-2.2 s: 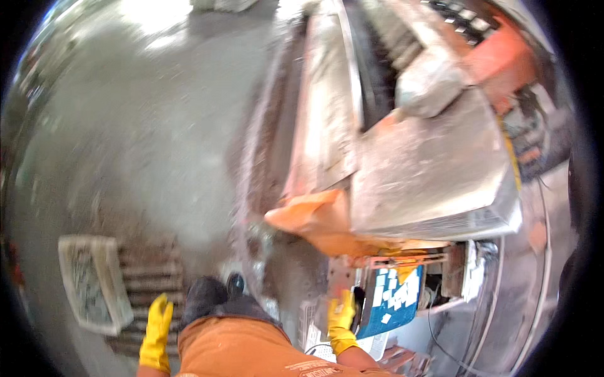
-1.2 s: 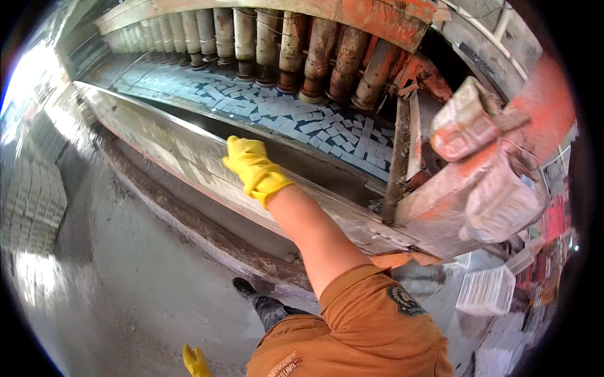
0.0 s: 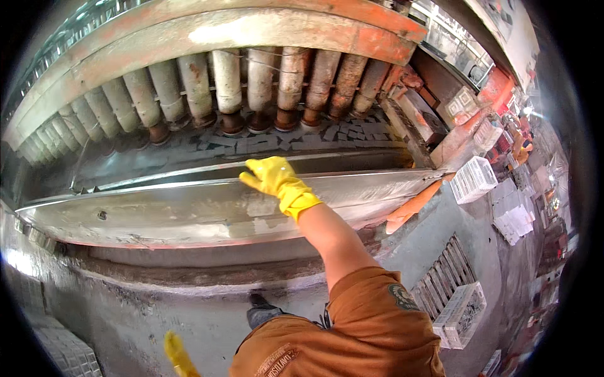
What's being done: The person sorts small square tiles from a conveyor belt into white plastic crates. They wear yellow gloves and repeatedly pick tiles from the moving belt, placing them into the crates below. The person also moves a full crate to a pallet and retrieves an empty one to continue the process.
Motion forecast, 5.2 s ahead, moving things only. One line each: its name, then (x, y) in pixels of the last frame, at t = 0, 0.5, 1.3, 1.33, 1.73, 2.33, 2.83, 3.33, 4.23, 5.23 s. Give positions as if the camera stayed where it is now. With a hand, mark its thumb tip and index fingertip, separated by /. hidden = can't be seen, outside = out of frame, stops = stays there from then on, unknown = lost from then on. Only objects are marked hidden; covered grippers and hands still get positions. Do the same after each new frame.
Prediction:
left hand: (180, 337)/(174, 331) (154, 353)/(151, 352) (127, 361)/(129, 364) (122, 360)/(124, 362) (77, 329)/(78, 329) (52, 298)/(52, 297) (24, 214)/(21, 207) (28, 212)/(27, 206) (40, 300)/(43, 303) (20, 220)/(20, 216)
right hand: (247, 179)/(257, 167) (290, 163)/(296, 158) (62, 201)/(65, 189) (60, 200)/(65, 189) (49, 205)/(55, 197) (38, 215)/(45, 209) (46, 204)/(49, 201) (60, 206)/(64, 208) (47, 248)/(53, 245) (31, 191)/(34, 194)

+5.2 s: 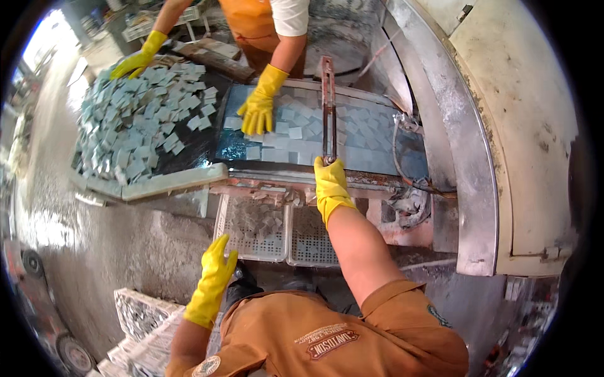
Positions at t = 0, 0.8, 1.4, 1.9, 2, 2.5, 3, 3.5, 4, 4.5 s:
left hand: (234, 252)/(226, 236) (292, 175)/(296, 152) (310, 199)/(314, 168) (306, 149)/(313, 136) (305, 145)/(311, 132) (239, 152)/(244, 143) (261, 170)/(268, 159) (281, 161)/(275, 137) (289, 167)/(294, 150) (267, 191)/(267, 169)
right hand: (318, 158)/(329, 166) (315, 167)/(332, 176) (318, 168)/(334, 176) (316, 170)/(330, 178) (316, 169)/(330, 177) stops

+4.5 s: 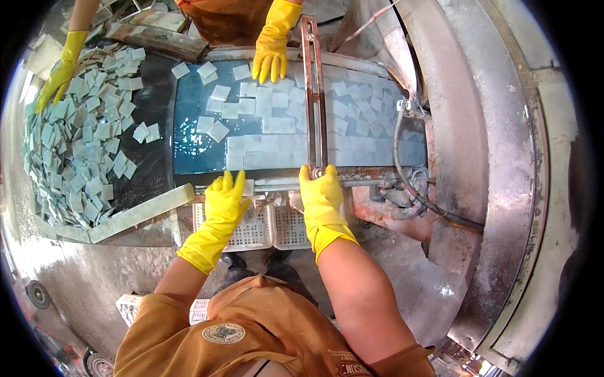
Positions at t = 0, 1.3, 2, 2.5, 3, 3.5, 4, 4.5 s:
small square pale blue tile: (205, 124) (205, 124) (221, 128) (230, 125) (232, 127) hidden hidden hidden
left hand: (244, 196)/(240, 172) (247, 131)/(249, 127) (219, 132)/(223, 119) (221, 137)/(220, 113) (227, 134)/(235, 120) (212, 161)/(224, 141) (217, 161)/(213, 137) (142, 143)/(141, 128)

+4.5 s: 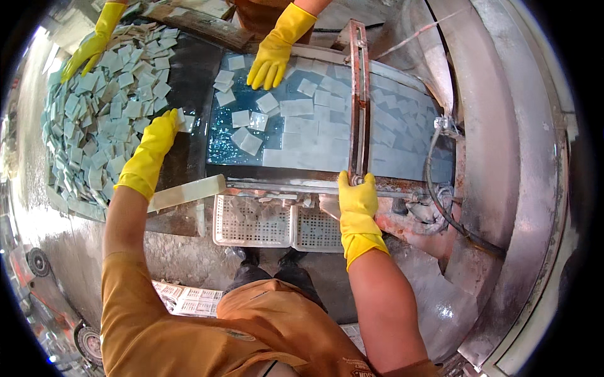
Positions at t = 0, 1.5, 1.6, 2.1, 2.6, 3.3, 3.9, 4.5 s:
small square pale blue tile: hidden hidden hidden (265, 153) (270, 155) (276, 155) (278, 157) hidden
small square pale blue tile: hidden hidden hidden hidden hidden (235, 141) (235, 141) (250, 149)
left hand: (174, 125)/(174, 110) (273, 148)/(277, 125) (280, 152)/(280, 125) (260, 154)/(257, 123) (282, 160)/(272, 134) (274, 167)/(276, 147) (279, 166)/(278, 150) (235, 156)/(239, 133)

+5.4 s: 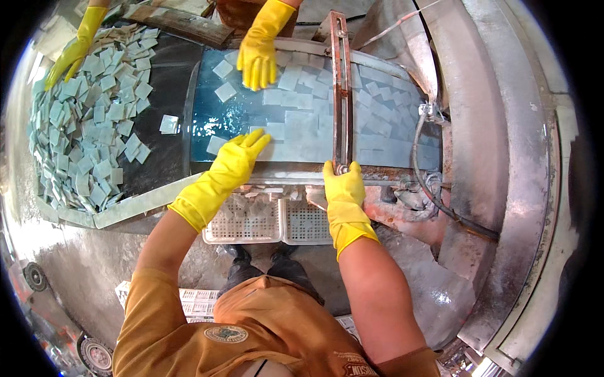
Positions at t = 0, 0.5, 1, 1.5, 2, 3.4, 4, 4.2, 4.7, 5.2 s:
left hand: (250, 156)/(268, 136) (220, 144)/(223, 130) (269, 103)/(274, 98) (276, 123)/(284, 108) (317, 170)/(319, 139) (224, 147)/(221, 133) (229, 145)/(235, 131) (239, 137)/(243, 126) (254, 146)/(264, 129) (236, 118)/(229, 100)

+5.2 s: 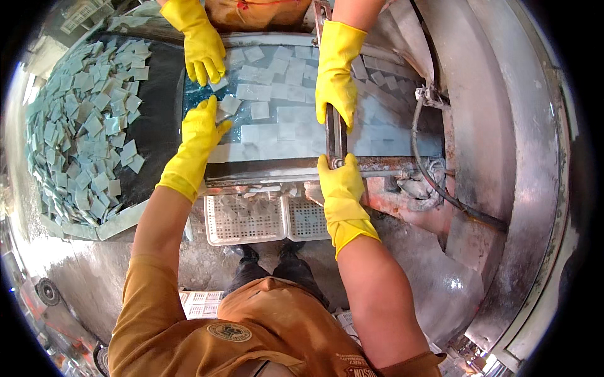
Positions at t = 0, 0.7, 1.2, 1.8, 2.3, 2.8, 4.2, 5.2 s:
left hand: (226, 119)/(217, 101) (231, 140)/(234, 133) (237, 141)/(238, 125) (250, 126)/(241, 113) (211, 139)/(217, 122) (277, 127)/(279, 98) (156, 168)/(138, 148) (150, 163)/(131, 142)

